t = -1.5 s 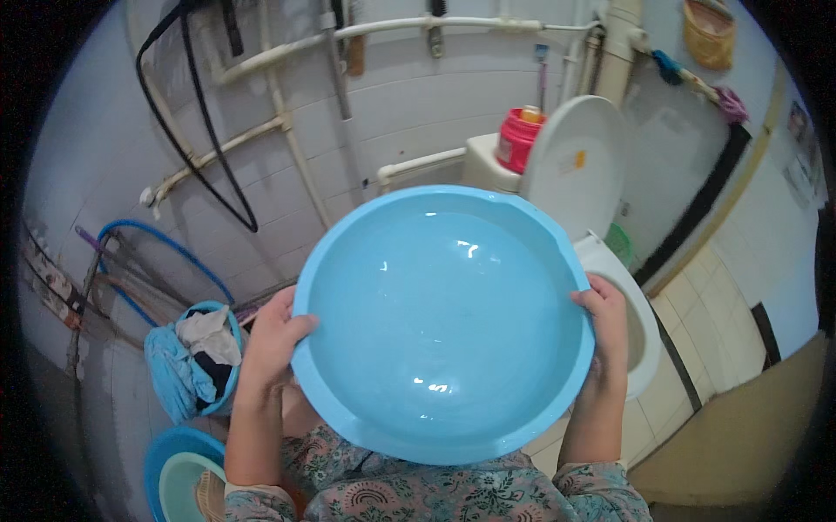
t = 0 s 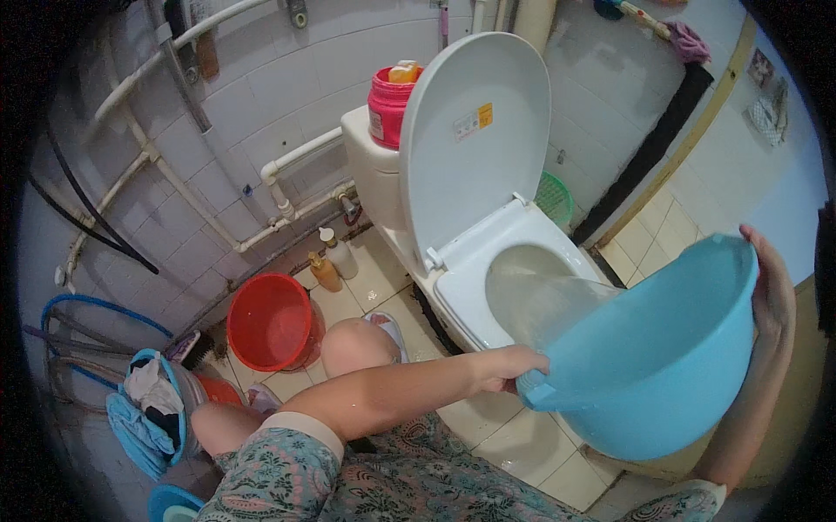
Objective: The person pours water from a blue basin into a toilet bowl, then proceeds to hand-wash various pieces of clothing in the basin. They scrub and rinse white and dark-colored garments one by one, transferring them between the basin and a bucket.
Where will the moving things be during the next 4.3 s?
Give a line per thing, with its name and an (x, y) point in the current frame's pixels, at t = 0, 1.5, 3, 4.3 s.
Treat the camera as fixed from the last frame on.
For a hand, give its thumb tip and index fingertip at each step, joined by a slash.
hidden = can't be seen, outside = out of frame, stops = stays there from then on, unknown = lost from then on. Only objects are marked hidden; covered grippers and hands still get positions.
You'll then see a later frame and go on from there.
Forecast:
light blue plastic basin: (653, 352) (240, 292) (252, 313) (247, 313)
left hand: (552, 368)/(554, 375) (219, 349)/(219, 340) (234, 355)/(227, 350) outside
right hand: (753, 235)/(741, 230) (243, 209)/(241, 198) (267, 274)/(264, 276) (218, 347)/(217, 351)

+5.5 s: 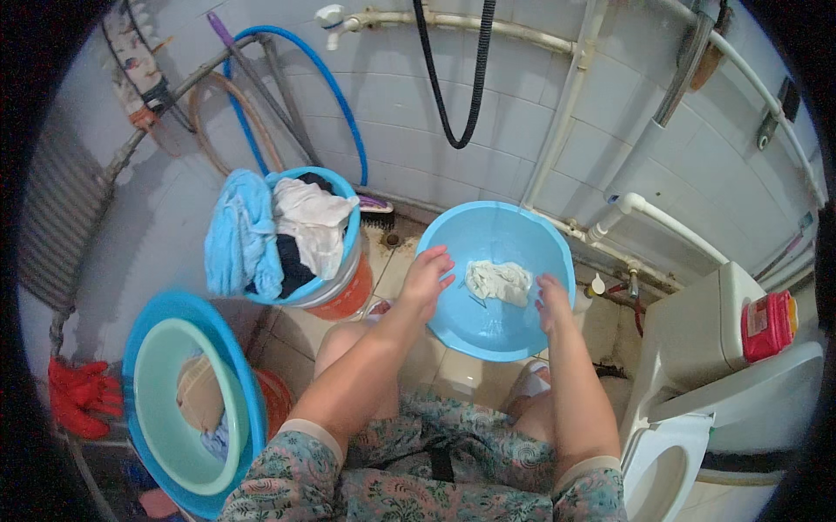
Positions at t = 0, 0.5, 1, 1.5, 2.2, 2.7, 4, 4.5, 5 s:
small white underwear: (499, 282) (499, 289) (496, 278) (490, 262) (494, 266) (496, 275) (505, 268) (503, 285) (486, 282)
left hand: (446, 260)/(443, 249) (468, 242)/(472, 235) (469, 247)/(474, 241) (477, 256)/(476, 263) (483, 253)/(468, 257) (473, 250)/(468, 249) (474, 250)/(481, 255) (477, 256)/(477, 254) (465, 259)/(473, 270)
right hand: (537, 277)/(541, 273) (503, 298)/(516, 280) (478, 299)/(481, 278) (497, 266)/(498, 269) (523, 269)/(530, 265) (492, 318)/(489, 304) (545, 258)/(551, 255) (516, 313)/(520, 312) (497, 265)/(487, 258)

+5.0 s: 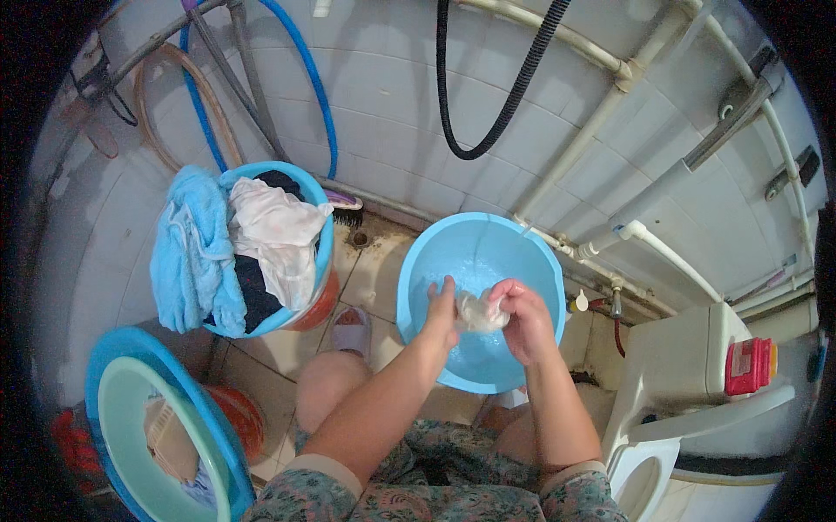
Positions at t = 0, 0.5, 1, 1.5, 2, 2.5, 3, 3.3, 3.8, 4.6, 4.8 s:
small white underwear: (481, 312) (489, 303) (493, 302) (485, 302) (499, 296) (501, 314) (492, 282) (496, 269) (506, 290) (506, 320) (512, 311)
left hand: (451, 277)/(456, 286) (469, 281)/(484, 283) (478, 283)/(478, 275) (462, 270)/(466, 275) (475, 270)/(497, 280) (475, 281)/(483, 291) (418, 243)/(435, 241) (396, 222)/(416, 218) (476, 288)/(466, 249) (499, 308)/(496, 273) (478, 304)/(490, 274)
right hand: (500, 301)/(488, 292) (506, 273)/(512, 275) (485, 333)/(488, 319) (498, 304)/(490, 285) (526, 268)/(510, 263) (526, 282)/(508, 292) (573, 276)/(555, 265) (590, 271)/(573, 259) (574, 274)/(551, 257) (543, 279)/(524, 282) (539, 285)/(522, 278)

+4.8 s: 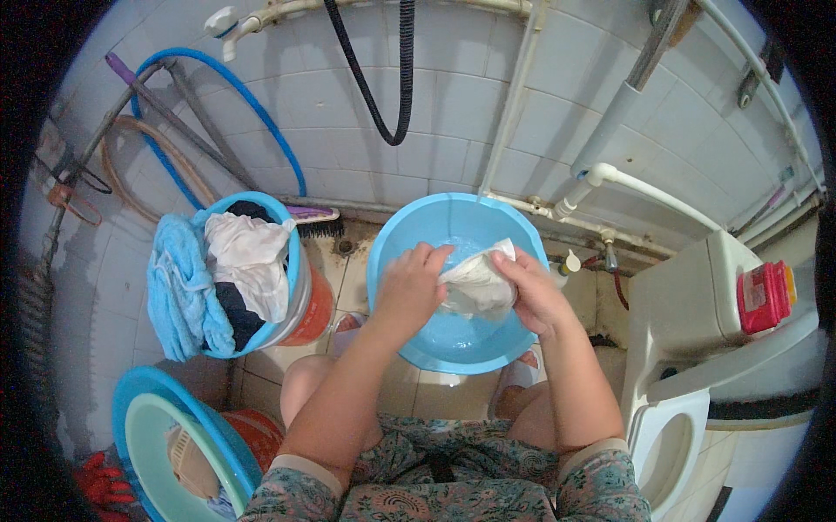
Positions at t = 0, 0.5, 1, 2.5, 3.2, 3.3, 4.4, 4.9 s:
small white underwear: (478, 284) (479, 296) (465, 273) (485, 292) (398, 278) (391, 275) hidden (245, 358)
left hand: (444, 284)/(449, 251) (459, 273)/(457, 251) (429, 240)/(431, 239) (431, 254)/(417, 239) (353, 272)/(364, 261) (344, 272)/(351, 264) (317, 291)/(317, 285) (237, 352)/(244, 335)
right hand: (496, 251)/(482, 248) (492, 260)/(483, 256) (505, 275)/(505, 260) (478, 280)/(473, 280) (365, 274)/(350, 268) (355, 275)/(341, 268) (296, 324)/(288, 338) (236, 347)/(233, 372)

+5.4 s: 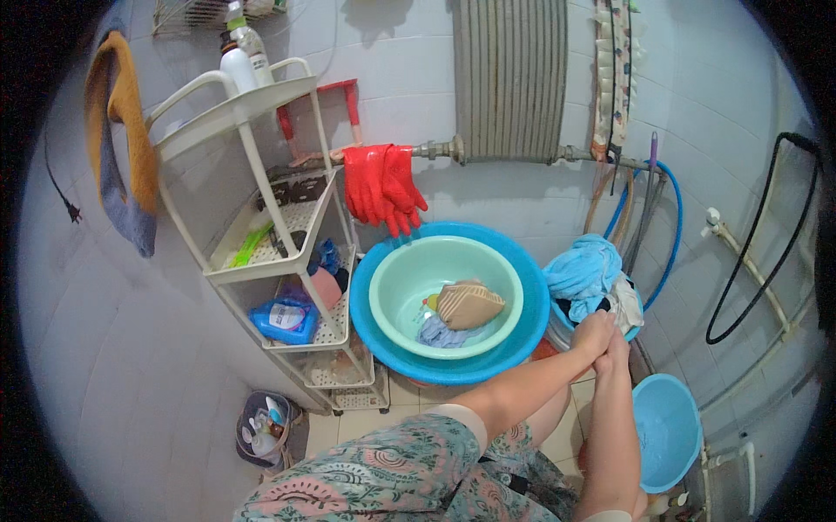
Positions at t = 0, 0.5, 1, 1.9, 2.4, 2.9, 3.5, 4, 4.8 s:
small white underwear: (586, 309) (561, 288) (456, 301) (458, 337) stops
white garment: (626, 304) (626, 304) (626, 304) (628, 305) (690, 241) (709, 392) (697, 389) (682, 406) (672, 413)
white bra with straps: hidden hidden hidden hidden hidden (662, 306) (622, 316) (633, 248) (609, 311)
left hand: (615, 315)/(605, 325) (558, 270)/(560, 270) (474, 255)/(477, 253) (622, 290)/(623, 283) (690, 205)/(693, 201) (706, 377)/(715, 370) (617, 303)/(620, 301) (638, 229)/(643, 232) (614, 287)/(627, 275)
right hand: (613, 319)/(606, 316) (583, 286)/(572, 286) (512, 295)/(509, 292) (653, 411)/(651, 407) (655, 409)/(655, 403) (680, 380)/(680, 376) (696, 392)/(691, 381) (690, 409)/(681, 407) (656, 443)/(671, 434)

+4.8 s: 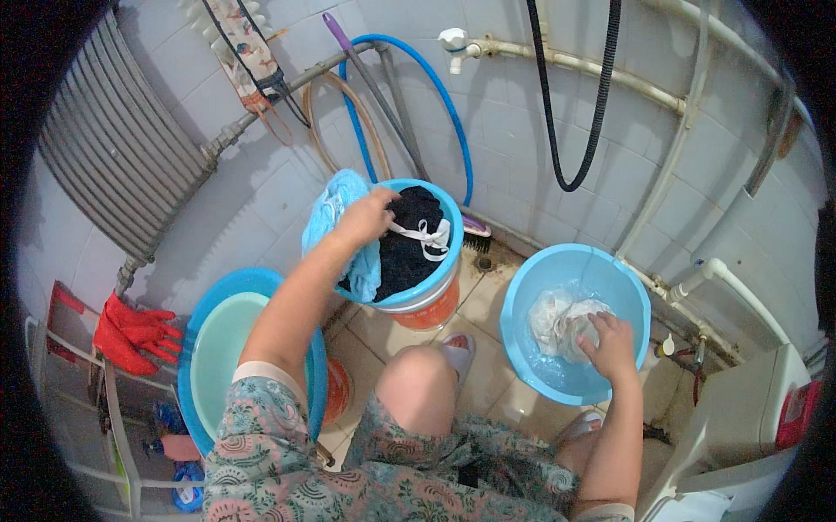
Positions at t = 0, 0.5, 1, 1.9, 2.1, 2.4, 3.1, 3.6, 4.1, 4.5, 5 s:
white garment: (566, 324) (568, 327) (605, 308) stops
long off-white garment: hidden hidden (353, 212) (365, 132) (423, 119) (501, 179) (561, 299) (548, 317) (540, 319) (527, 309) (527, 309)
fluffy light blue towel: (340, 232) (329, 234) (272, 205) (245, 230) (248, 223) (291, 201) (343, 244) (345, 255) stops
white bra with straps: (425, 236) (425, 236) (390, 219) (396, 216) (396, 216) (396, 216) (396, 216) (412, 220) (340, 121) (357, 142) (314, 149)
black garment: (410, 245) (410, 245) (410, 245) (410, 245) (410, 245) (410, 245) (410, 245) (410, 245) (376, 173) (396, 201) (374, 211)
left hand: (388, 220)/(395, 194) (304, 218)/(280, 208) (218, 175)/(230, 173) (187, 205)/(206, 194) (194, 195)/(214, 186) (251, 172)/(243, 150) (383, 220)/(398, 204) (377, 207)/(378, 203) (321, 79)/(326, 70) (335, 99)/(340, 96) (286, 108)/(290, 105)
right hand: (581, 343)/(593, 318) (565, 332)/(570, 315) (391, 212)/(390, 208) (454, 67)/(436, 60) (520, 25)/(497, 14) (639, 66)/(614, 49) (640, 272)/(649, 252) (559, 350)/(567, 327) (573, 340)/(573, 326) (544, 328)/(540, 310) (524, 346)/(521, 328)

